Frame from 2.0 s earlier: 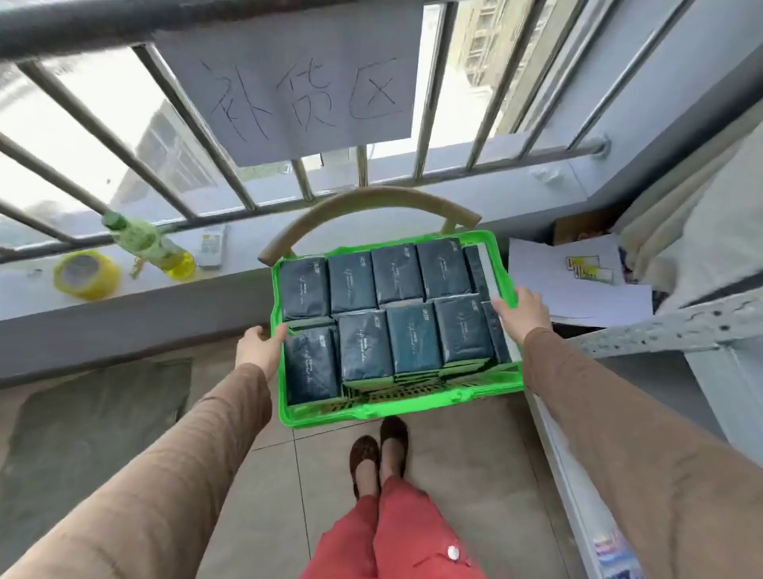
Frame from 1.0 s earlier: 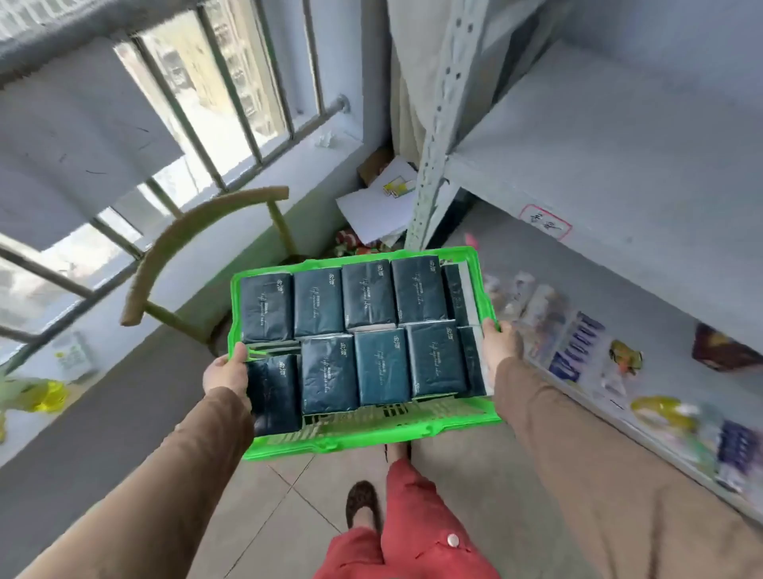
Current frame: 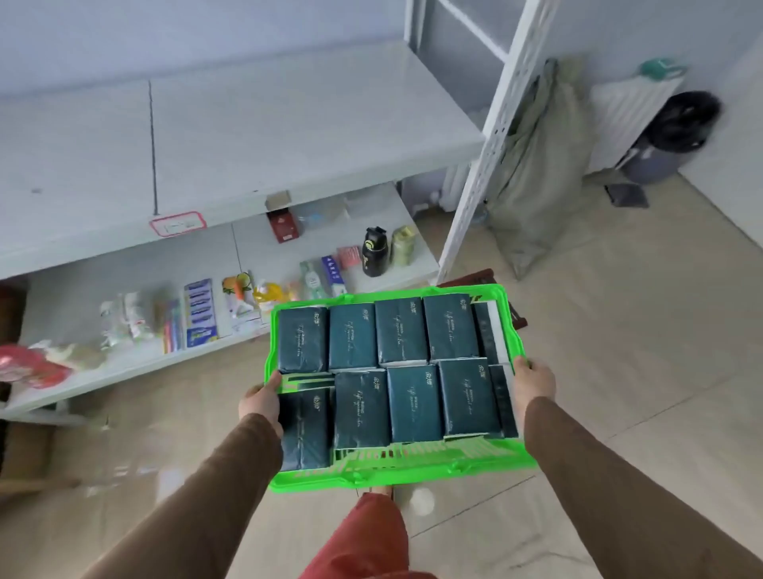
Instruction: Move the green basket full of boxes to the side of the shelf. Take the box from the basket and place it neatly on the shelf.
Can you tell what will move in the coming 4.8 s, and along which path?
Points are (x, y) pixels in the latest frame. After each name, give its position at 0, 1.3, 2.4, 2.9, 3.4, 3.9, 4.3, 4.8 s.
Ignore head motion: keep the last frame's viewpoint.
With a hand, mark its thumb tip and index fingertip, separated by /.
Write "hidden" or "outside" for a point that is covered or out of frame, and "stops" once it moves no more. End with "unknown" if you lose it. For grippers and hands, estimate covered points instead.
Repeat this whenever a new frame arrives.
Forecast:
green plastic basket: (399, 384) (488, 279) (494, 282) stops
dark green box: (303, 339) (303, 339) (439, 255) (442, 246) (278, 252) outside outside outside
dark green box: (352, 335) (352, 335) (462, 240) (463, 230) (336, 201) (3, 168) outside outside
left hand: (283, 371)/(282, 382) (429, 293)/(428, 297) (435, 283)/(423, 256) (434, 263)/(419, 248) (270, 271)/(246, 250) outside outside outside
right hand: (520, 359)/(511, 372) (548, 249)/(547, 259) (451, 261)/(455, 266) (454, 239)/(452, 257) (341, 226)/(351, 229) (47, 197)/(74, 185) outside/(7, 137) outside

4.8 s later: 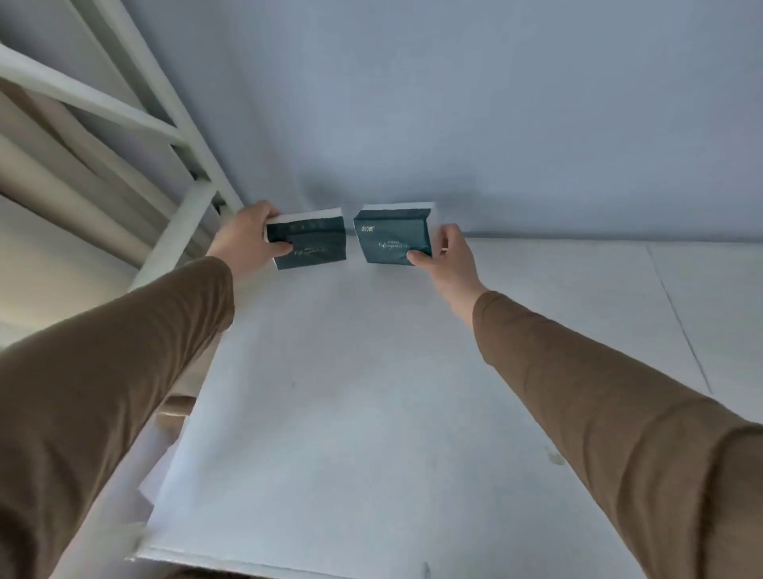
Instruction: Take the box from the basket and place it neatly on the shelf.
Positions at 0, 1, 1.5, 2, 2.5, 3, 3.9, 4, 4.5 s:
dark green box: (308, 239) (307, 212) stops
dark green box: (395, 234) (374, 213) stops
dark green box: outside outside outside outside outside outside outside outside (586, 572)
left hand: (289, 247)/(280, 227) (389, 283)/(393, 251) outside outside outside outside outside outside outside
right hand: (409, 253)/(431, 245) (505, 306)/(515, 283) outside outside outside outside outside outside outside

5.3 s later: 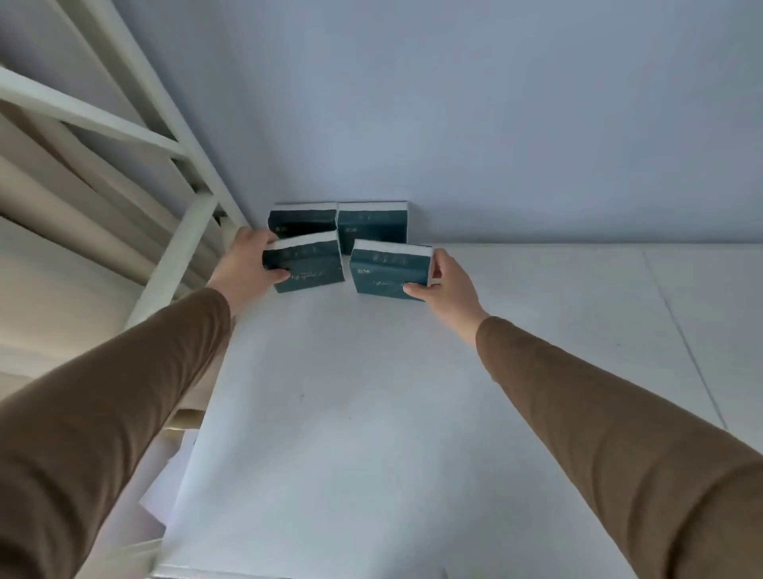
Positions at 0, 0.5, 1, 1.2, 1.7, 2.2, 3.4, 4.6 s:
dark green box: (304, 263) (305, 251) (303, 243) stops
dark green box: (390, 270) (372, 252) stops
dark green box: outside outside outside outside outside outside outside (382, 508)
dark green box: outside outside outside outside outside outside outside (538, 488)
left hand: (288, 273)/(280, 248) (291, 260)/(275, 231) (438, 338)/(440, 307) (588, 426)/(594, 390) outside outside outside (350, 501)/(327, 468)
right hand: (405, 287)/(427, 277) (381, 264)/(403, 250) (527, 356)/(546, 324) (695, 484)/(717, 446) outside outside outside (540, 495)/(566, 443)

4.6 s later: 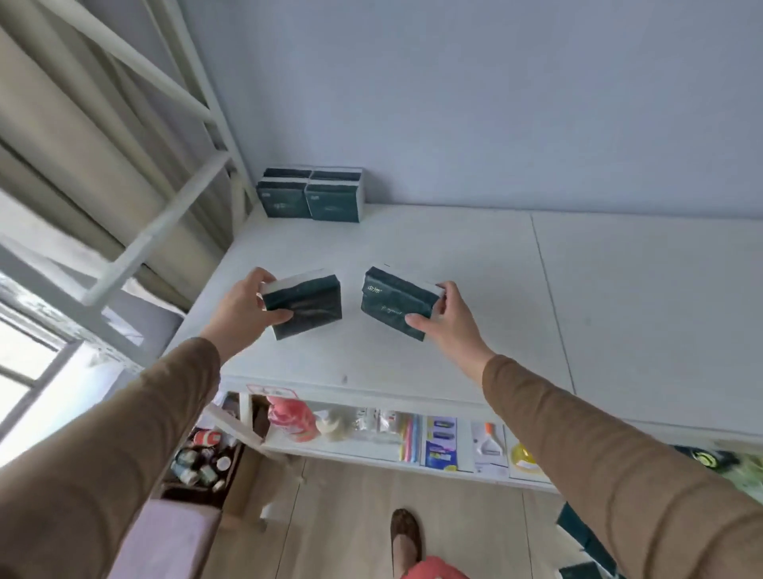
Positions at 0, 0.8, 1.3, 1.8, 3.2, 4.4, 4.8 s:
dark green box: (303, 304) (283, 211) (285, 211) (277, 207) stops
dark green box: (399, 302) (335, 215) (332, 215) stops
dark green box: outside outside outside outside outside outside (640, 498)
left hand: (288, 314)/(275, 289) (272, 214)/(267, 193) (274, 216)/(268, 186) (420, 291)/(430, 273) outside outside (601, 507)/(582, 464)
right hand: (405, 316)/(429, 293) (340, 225)/(360, 218) (338, 227)/(365, 211) (472, 308)/(480, 297) outside outside outside

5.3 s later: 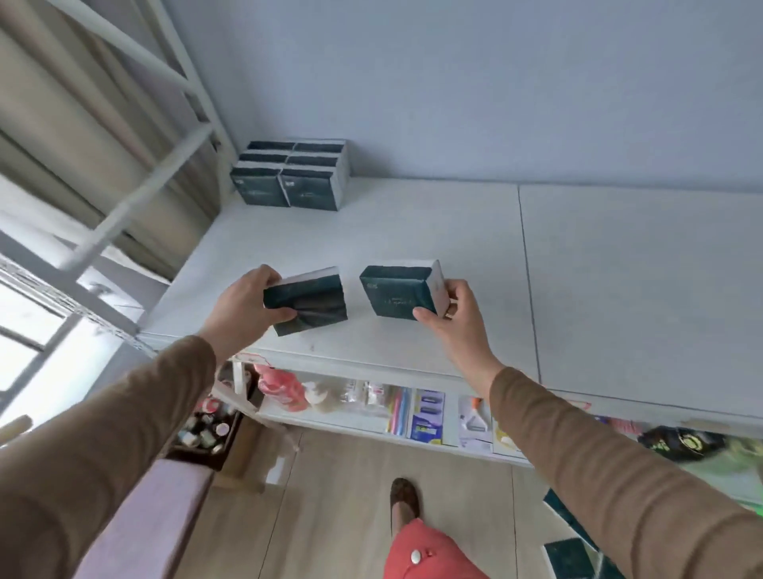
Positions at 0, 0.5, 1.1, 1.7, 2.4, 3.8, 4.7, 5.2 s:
dark green box: (306, 302) (244, 210) (255, 198) stops
dark green box: (403, 290) (311, 210) (301, 201) stops
dark green box: outside outside outside outside outside outside (526, 494) (292, 330)
dark green box: outside outside outside outside outside outside (653, 539) (378, 318)
left hand: (291, 314)/(280, 291) (235, 217)/(231, 200) (244, 203)/(237, 181) (377, 262)/(387, 240) outside outside (517, 520)/(500, 468) (273, 338)/(265, 314)
right hand: (414, 312)/(433, 292) (324, 228)/(341, 218) (313, 217)/(328, 210) (425, 280)/(441, 263) outside outside (669, 569)/(709, 568) (392, 335)/(417, 327)

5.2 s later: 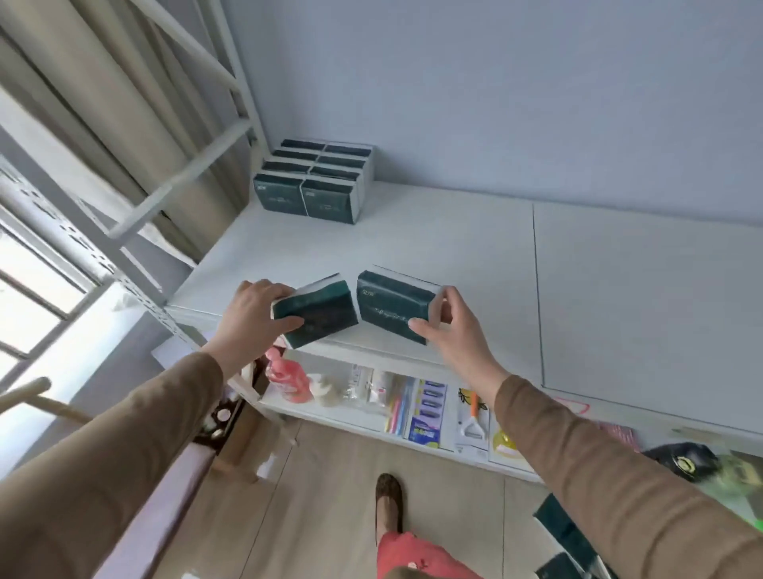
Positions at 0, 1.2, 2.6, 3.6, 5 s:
dark green box: (315, 312) (250, 182) hidden hidden (314, 196)
dark green box: (398, 304) (302, 197) hidden hidden (355, 206)
dark green box: outside outside outside outside (461, 241)
dark green box: outside outside outside outside (538, 260)
left hand: (297, 316)/(291, 295) (259, 209)/(259, 184) outside outside (452, 255)/(441, 233)
right hand: (410, 321)/(434, 315) (327, 225)/(348, 215) outside outside (549, 275)/(570, 257)

